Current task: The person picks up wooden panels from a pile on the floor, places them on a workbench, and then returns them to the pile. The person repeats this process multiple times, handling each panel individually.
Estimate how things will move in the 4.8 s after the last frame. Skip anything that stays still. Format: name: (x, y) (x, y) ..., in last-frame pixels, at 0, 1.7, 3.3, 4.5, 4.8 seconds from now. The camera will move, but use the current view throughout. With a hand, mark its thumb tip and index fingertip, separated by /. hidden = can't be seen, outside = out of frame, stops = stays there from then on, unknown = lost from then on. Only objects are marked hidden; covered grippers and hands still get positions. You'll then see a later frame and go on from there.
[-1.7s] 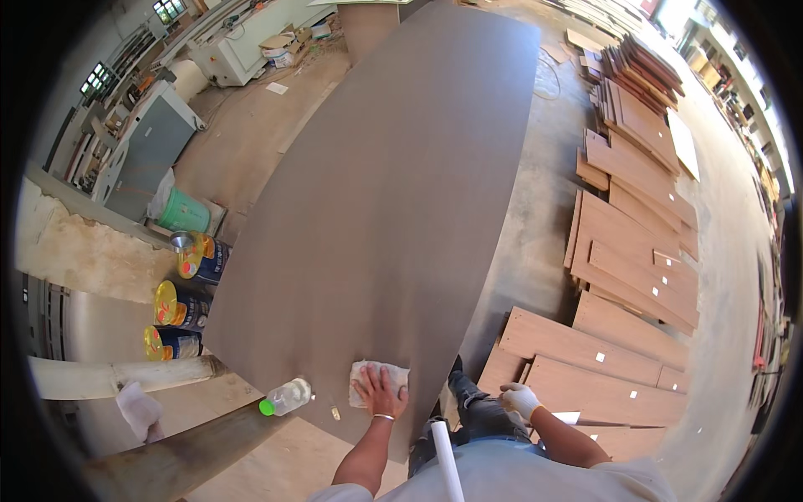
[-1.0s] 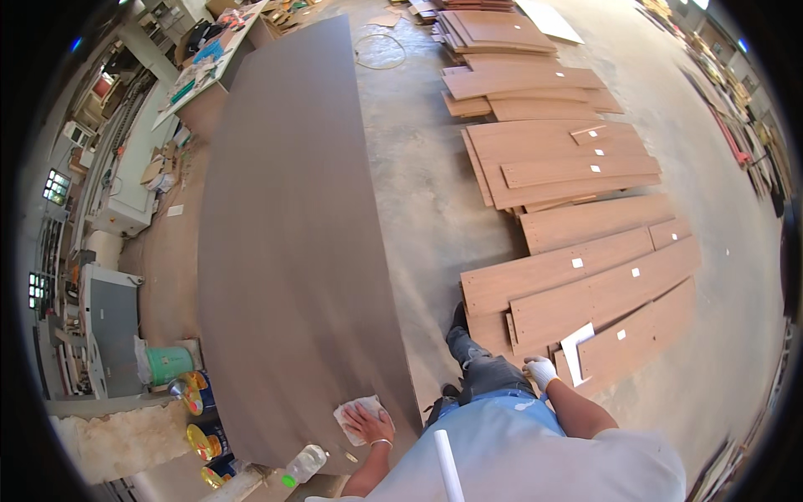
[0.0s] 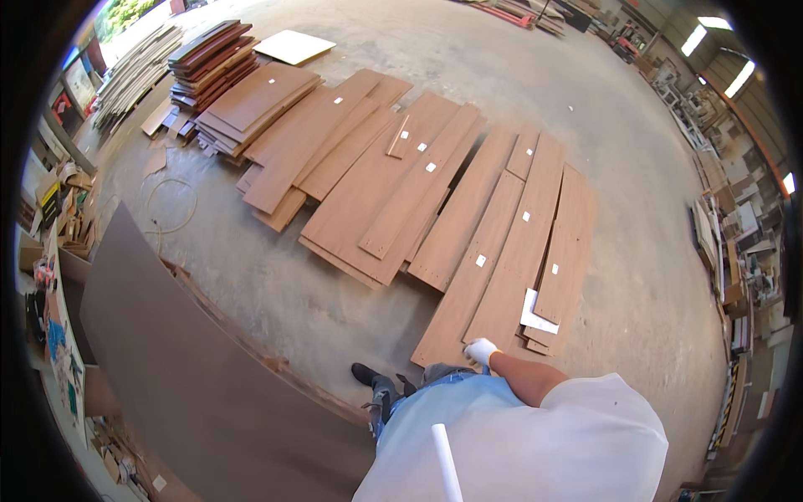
left hand: (361, 467)/(350, 472) (147, 293)/(144, 297) (133, 227)/(135, 231) (104, 172)/(106, 175) (104, 173)/(106, 176)
right hand: (466, 355)/(462, 355) (231, 200)/(230, 204) (138, 149)/(140, 148) (118, 231)/(118, 237) (119, 224)/(118, 227)

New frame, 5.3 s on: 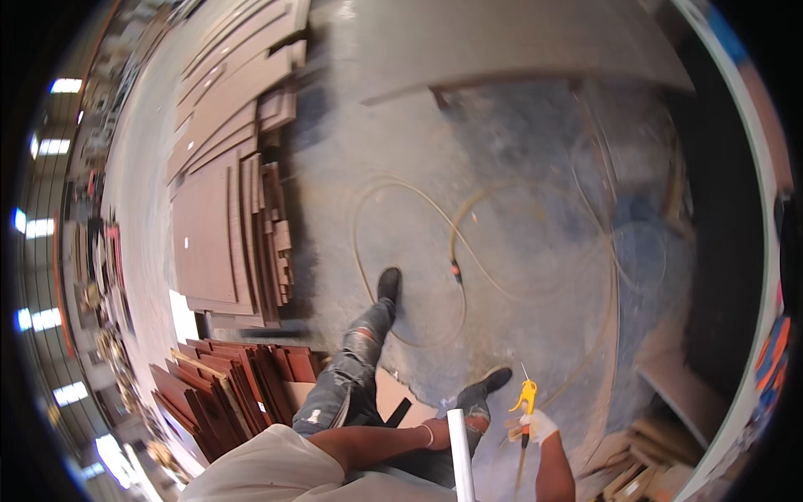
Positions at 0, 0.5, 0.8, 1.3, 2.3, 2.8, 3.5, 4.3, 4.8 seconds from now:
yellow air blow gun with hose: (528, 397) (247, 195) (233, 148) (255, 35) outside outside outside outside outside
left hand: (450, 438)/(455, 433) (288, 278)/(297, 274) (271, 272)/(277, 274) (250, 162)/(256, 164) (280, 17)/(284, 21) (290, 2)/(292, 7) outside outside outside
right hand: (521, 419)/(517, 407) (279, 213)/(285, 217) (257, 161)/(258, 168) (266, 52)/(269, 54) outside outside outside outside outside

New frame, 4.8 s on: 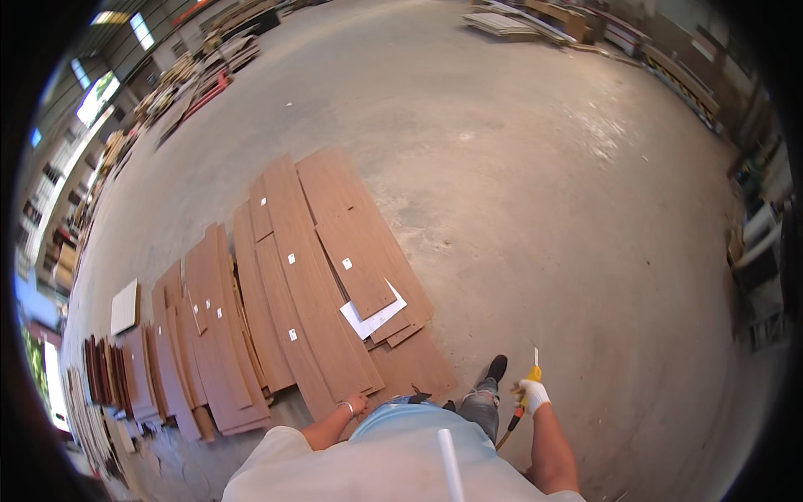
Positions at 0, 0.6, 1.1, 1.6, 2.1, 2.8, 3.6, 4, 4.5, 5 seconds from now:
yellow air blow gun with hose: (534, 375) (565, 265) (441, 202) (366, 153) (374, 156) (394, 165) (433, 236) (477, 264) (480, 271) (476, 273)
left hand: (369, 401)/(371, 405) (457, 382)/(453, 389) (493, 332)/(496, 340) (507, 277)/(509, 281) (532, 245)/(532, 249) (532, 263)/(531, 266) (500, 347)/(503, 345) (423, 334)/(424, 336) (376, 338)/(379, 349) (375, 340)/(379, 343)
right hand: (518, 384)/(514, 384) (562, 280)/(559, 283) (447, 211)/(456, 210) (373, 161)/(376, 159) (381, 167)/(384, 164) (402, 167)/(404, 165) (440, 235)/(437, 235) (476, 257)/(468, 263) (481, 267)/(470, 268) (478, 270)/(468, 271)

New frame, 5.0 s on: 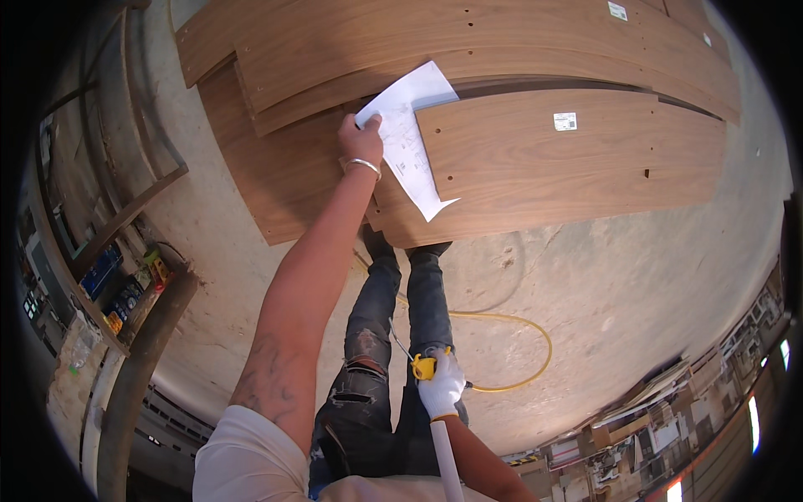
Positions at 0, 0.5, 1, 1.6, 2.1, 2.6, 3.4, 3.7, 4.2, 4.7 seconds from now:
yellow air blow gun with hose: (424, 366) (435, 361) (445, 354) (447, 349) (446, 348) (554, 298) (274, 307) (277, 335) (307, 382) (300, 399)
white paper sheet: (404, 138) (301, 202) (303, 173) (314, 180) (331, 243) (236, 296) (128, 356) (91, 354) (95, 310) (101, 295)
left hand: (376, 116)/(368, 122) (259, 211)/(256, 210) (272, 190)/(269, 190) (312, 201)/(291, 228) (327, 262)/(323, 262) (257, 348)/(237, 328) (140, 369)/(138, 364) (97, 363)/(97, 359) (98, 328)/(101, 321) (188, 317)/(189, 314)
right hand: (428, 369)/(435, 353) (432, 371)/(442, 349) (440, 368)/(450, 343) (448, 356)/(451, 338) (439, 357)/(443, 339) (542, 301)/(544, 303) (285, 331)/(288, 312) (282, 350)/(281, 330) (310, 396)/(313, 379) (301, 414)/(311, 401)

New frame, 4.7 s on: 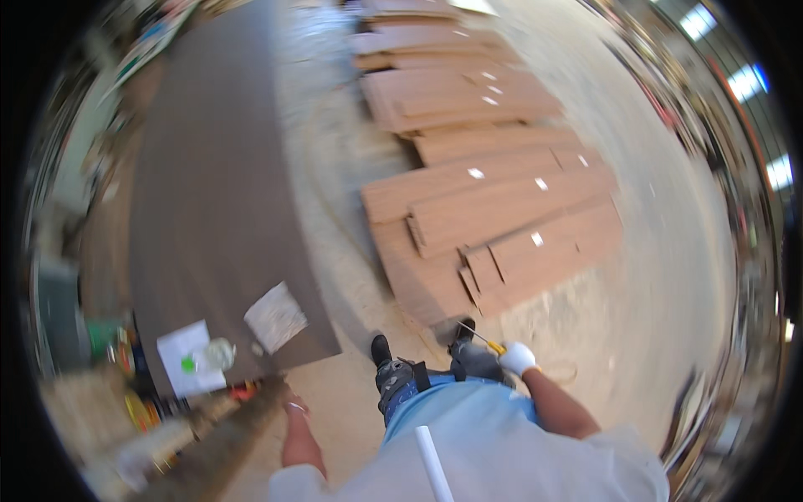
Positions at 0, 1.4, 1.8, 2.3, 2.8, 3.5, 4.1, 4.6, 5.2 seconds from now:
yellow air blow gun with hose: (497, 348) (538, 360) (531, 346) (530, 356) (539, 366) (537, 365) (551, 384) (617, 325) (647, 334)
short wooden panel with label: (536, 250) (525, 250) (507, 262) (510, 265) (575, 242) (592, 257) (575, 269) (596, 247) (604, 267)
left hand: (310, 401)/(308, 401) (495, 266)/(483, 243) (462, 302)/(446, 282) (461, 294)/(453, 299) (539, 247)/(534, 256) (570, 260)/(567, 266) (558, 286)/(553, 290) (586, 282)/(580, 281) (562, 240)/(558, 245)
right hand: (500, 355)/(500, 351) (535, 360)/(536, 363) (531, 346)/(532, 346) (529, 358)/(531, 357) (538, 366)/(540, 369) (537, 367)/(537, 370) (550, 386)/(547, 387) (613, 319)/(608, 321) (639, 331)/(640, 323)

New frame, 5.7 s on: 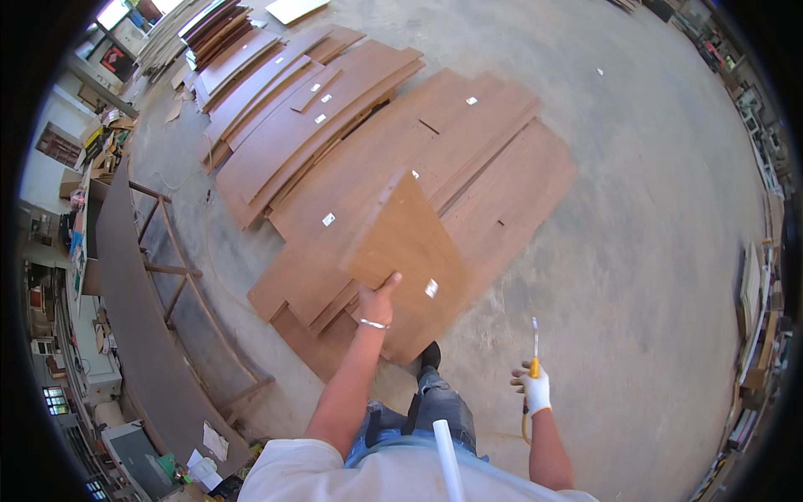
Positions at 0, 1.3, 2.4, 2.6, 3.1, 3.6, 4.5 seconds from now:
off-white cleaning rag: (216, 441) (216, 441) (216, 441) (216, 441) (216, 441) (216, 441) (227, 455)
yellow air blow gun with hose: (534, 369) (504, 396) (365, 356) (351, 388) (359, 407) (387, 433) (415, 398)
short wooden panel with label: (414, 270) (343, 295) (200, 345) (181, 362) (175, 380) (170, 359) (177, 365)
left hand: (397, 273)/(383, 259) (336, 300)/(322, 305) (205, 372)/(210, 366) (193, 391)/(196, 384) (183, 388)/(186, 378) (179, 365)/(184, 348) (251, 442)/(238, 436)
right hand: (523, 378)/(526, 364) (498, 407)/(504, 412) (363, 367)/(361, 363) (352, 399)/(350, 396) (358, 417)/(359, 414) (383, 437)/(392, 439) (407, 402)/(411, 409)

